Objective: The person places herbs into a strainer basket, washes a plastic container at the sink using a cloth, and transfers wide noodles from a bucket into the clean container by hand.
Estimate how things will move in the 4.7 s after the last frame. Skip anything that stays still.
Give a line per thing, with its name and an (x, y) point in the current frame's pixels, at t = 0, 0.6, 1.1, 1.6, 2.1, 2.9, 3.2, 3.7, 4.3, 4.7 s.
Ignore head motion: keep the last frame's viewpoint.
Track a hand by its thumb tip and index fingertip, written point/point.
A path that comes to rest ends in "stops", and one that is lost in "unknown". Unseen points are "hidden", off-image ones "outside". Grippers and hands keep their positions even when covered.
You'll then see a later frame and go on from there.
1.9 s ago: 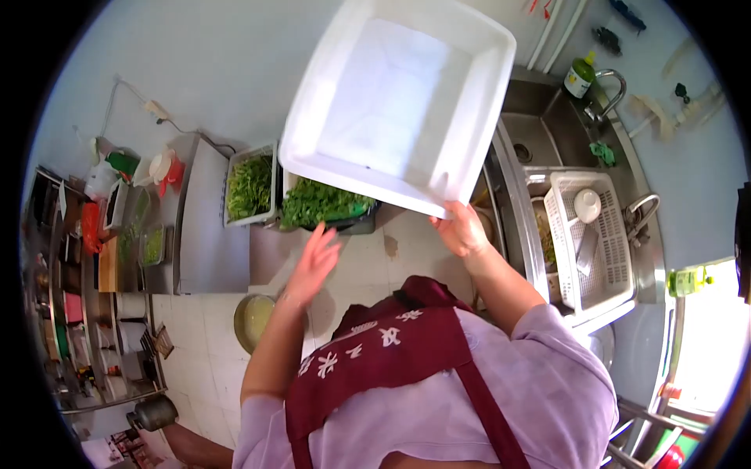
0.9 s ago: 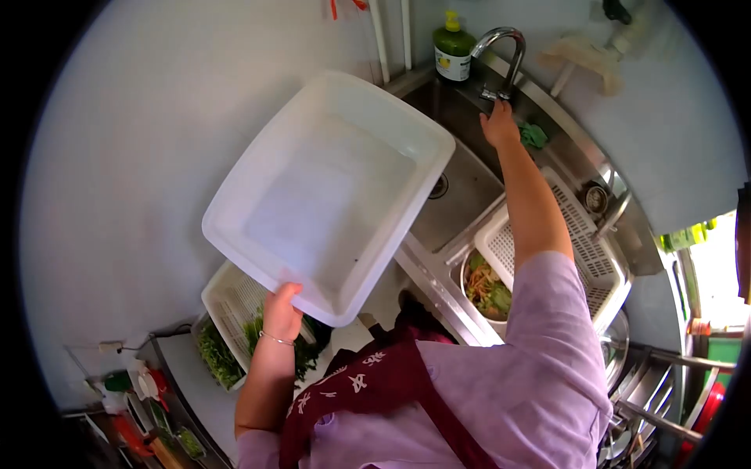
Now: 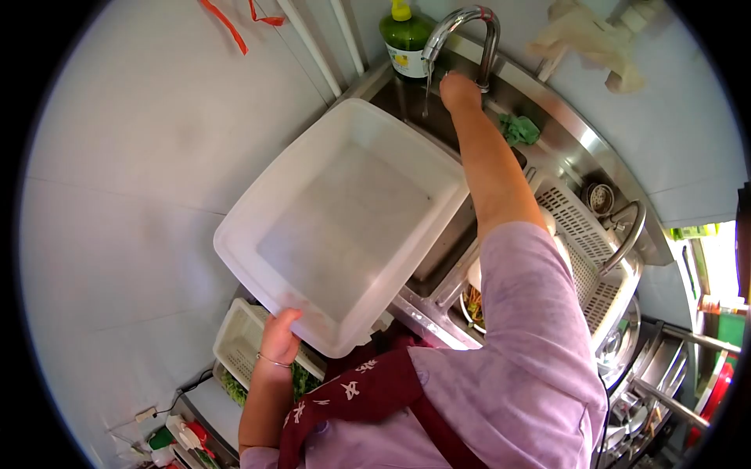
white rectangular plastic tub: (343, 225) (348, 225) (342, 233) (338, 237) (356, 234) (348, 241) (346, 247) (340, 249) (336, 247) (339, 253)
green cleaning cloth: (519, 129) (506, 130) (395, 165) (313, 272) (303, 231) (344, 306) (400, 272) (337, 318) (315, 279) (354, 185)
left hand: (296, 311)/(299, 294) (299, 307)/(306, 294) (300, 299)/(293, 270) (302, 296)/(298, 269) (304, 296)/(293, 264) (299, 285)/(289, 256) (294, 292)/(284, 260) (290, 294)/(276, 260) (277, 294)/(263, 259) (285, 298)/(273, 262)
right hand: (450, 82)/(451, 81) (508, 123)/(514, 120) (397, 161)/(390, 150) (314, 273)/(301, 268) (309, 232)/(296, 228) (347, 308)/(336, 303) (404, 280)/(394, 282) (337, 321)/(334, 320) (343, 299)/(319, 305) (362, 213)/(347, 194)

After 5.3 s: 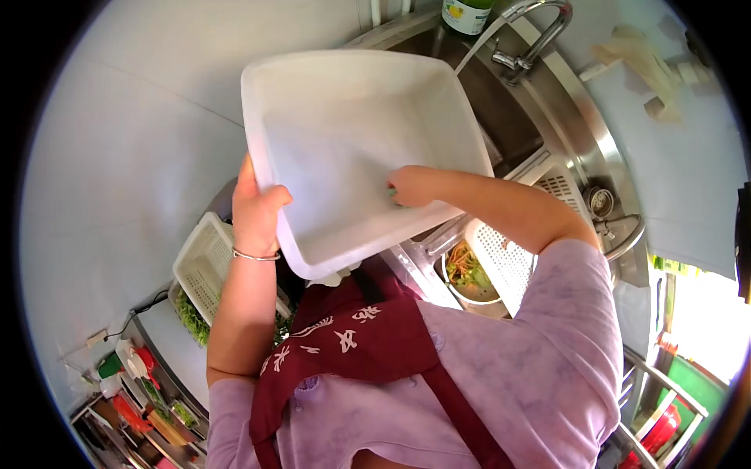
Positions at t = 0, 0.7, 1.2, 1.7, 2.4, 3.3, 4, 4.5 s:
white rectangular plastic tub: (364, 161) (384, 116) (385, 109) (380, 119) (381, 134) (370, 121) (368, 91) (354, 91)
green cleaning cloth: (393, 193) (372, 152) (361, 147) (431, 67) (424, 72) (422, 100) (546, 118) (546, 118)
left hand: (284, 194)/(280, 145) (303, 186)/(318, 110) (315, 175)/(322, 108) (301, 184)/(297, 120) (298, 185)/(291, 131) (292, 184)/(280, 126) (289, 177)/(284, 112) (281, 193)/(280, 134)
right hand: (404, 203)/(397, 193) (383, 163)/(373, 152) (371, 154)/(361, 145) (438, 90)/(431, 74) (423, 76)/(435, 72) (435, 105)/(436, 94) (493, 44)/(506, 48) (498, 47)/(504, 52)

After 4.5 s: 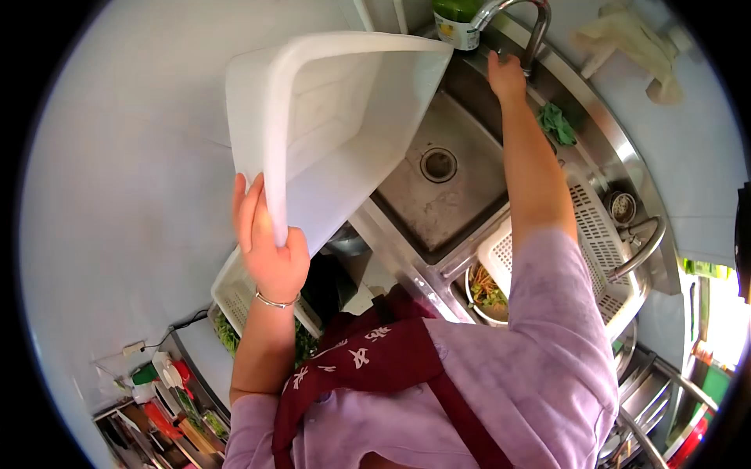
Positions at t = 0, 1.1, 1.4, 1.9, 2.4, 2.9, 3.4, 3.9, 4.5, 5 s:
white rectangular plastic tub: (329, 135) (267, 215) (227, 353) (275, 456) outside outside outside outside outside outside
left hand: (278, 228)/(268, 182) (233, 297)/(207, 274) (235, 370)/(207, 346) outside outside outside outside outside outside outside
right hand: (493, 58)/(502, 63) (407, 94)/(394, 63) (460, 98)/(441, 73) (315, 407)/(313, 388) (331, 465)/(324, 458) outside outside outside outside outside

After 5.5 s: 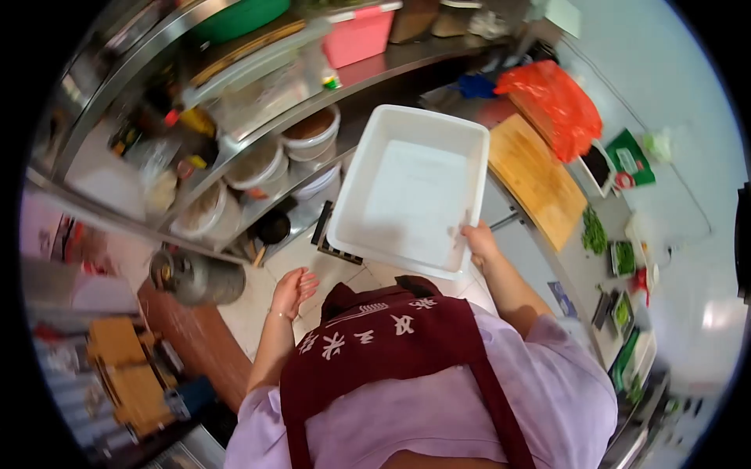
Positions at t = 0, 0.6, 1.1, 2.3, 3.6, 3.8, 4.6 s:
white rectangular plastic tub: (411, 190) (522, 186) (535, 177) (532, 157) stops
round white plastic bucket: (208, 216) (208, 216) (208, 216) (208, 216) (212, 220) (217, 219) (234, 230)
bunch of wide white noodles: (198, 211) (198, 211) (198, 211) (198, 211) (200, 220) (205, 219) (219, 224)
left hand: (301, 271)/(310, 270) (322, 224)/(328, 228) (322, 236)/(328, 239) (298, 257)/(300, 258) (218, 329)/(224, 329) (205, 316)/(211, 316) (201, 233)/(201, 232)
right hand: (462, 230)/(460, 220) (523, 224)/(524, 222) (525, 182)/(515, 179) (450, 194)/(441, 200) (214, 209)/(219, 203) (221, 214)/(225, 206) (245, 228)/(246, 217)

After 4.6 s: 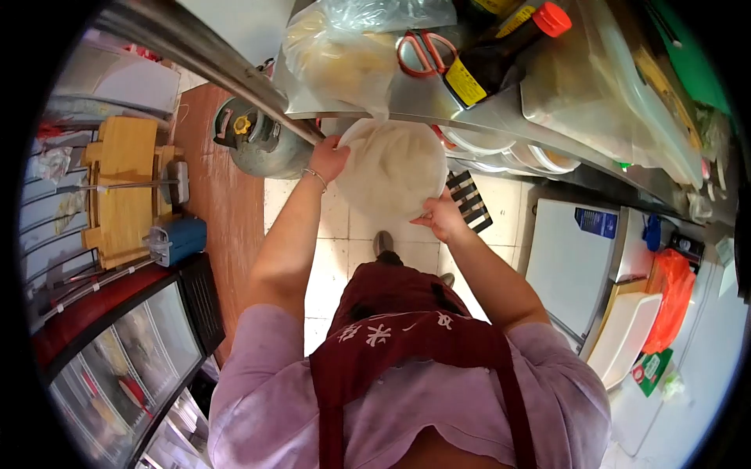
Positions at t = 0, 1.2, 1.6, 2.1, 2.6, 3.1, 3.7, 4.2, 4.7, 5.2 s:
round white plastic bucket: (391, 170) (627, 409) (645, 441) (657, 424) (656, 424) (666, 399) (677, 381) (695, 372) (690, 373) (680, 379)
bunch of wide white noodles: (393, 168) (634, 428) (644, 438) (649, 420) (647, 422) (659, 401) (673, 381) (695, 370) (691, 372) (682, 381)
left hand: (350, 148)/(346, 140) (618, 367)/(619, 364) (656, 395)/(652, 394) (657, 397)/(651, 397) (654, 403)/(649, 403) (672, 382)/(668, 377) (688, 363)/(682, 357) (708, 333)/(704, 331) (703, 337)/(700, 334) (694, 346)/(692, 343)
right hand: (424, 204)/(428, 182) (611, 410)/(611, 399) (627, 442)/(626, 435) (629, 445)/(628, 441) (629, 448)/(628, 444) (645, 425)/(646, 418) (664, 398)/(662, 392) (676, 378)/(674, 372) (668, 378)/(667, 373) (658, 382)/(659, 375)

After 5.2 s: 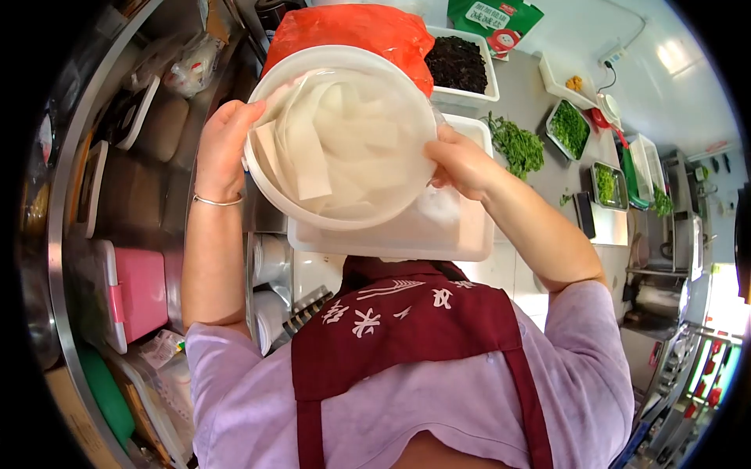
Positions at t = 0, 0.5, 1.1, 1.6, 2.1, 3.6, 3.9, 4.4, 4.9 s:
round white plastic bucket: (343, 137) (338, 138) (328, 140) (319, 144) (317, 145) (359, 152) (361, 153) (364, 151) (369, 144)
bunch of wide white noodles: (332, 143) (328, 145) (317, 146) (307, 150) (308, 153) (371, 157) (388, 161) (408, 168) (420, 179)
left hand: (260, 104)/(256, 122) (253, 103)/(250, 121) (248, 105)/(243, 125) (243, 107)/(236, 126) (249, 107)/(236, 129) (357, 116)/(323, 128) (383, 124)/(348, 131) (412, 136)/(380, 135) (432, 144)/(406, 138)
right hand: (424, 149)/(408, 145) (416, 152)/(400, 140) (409, 153)/(390, 152) (395, 155)/(391, 153) (390, 156)/(385, 155) (399, 171)/(389, 172) (398, 173)/(392, 173) (404, 179)/(394, 169) (401, 181)/(389, 169)

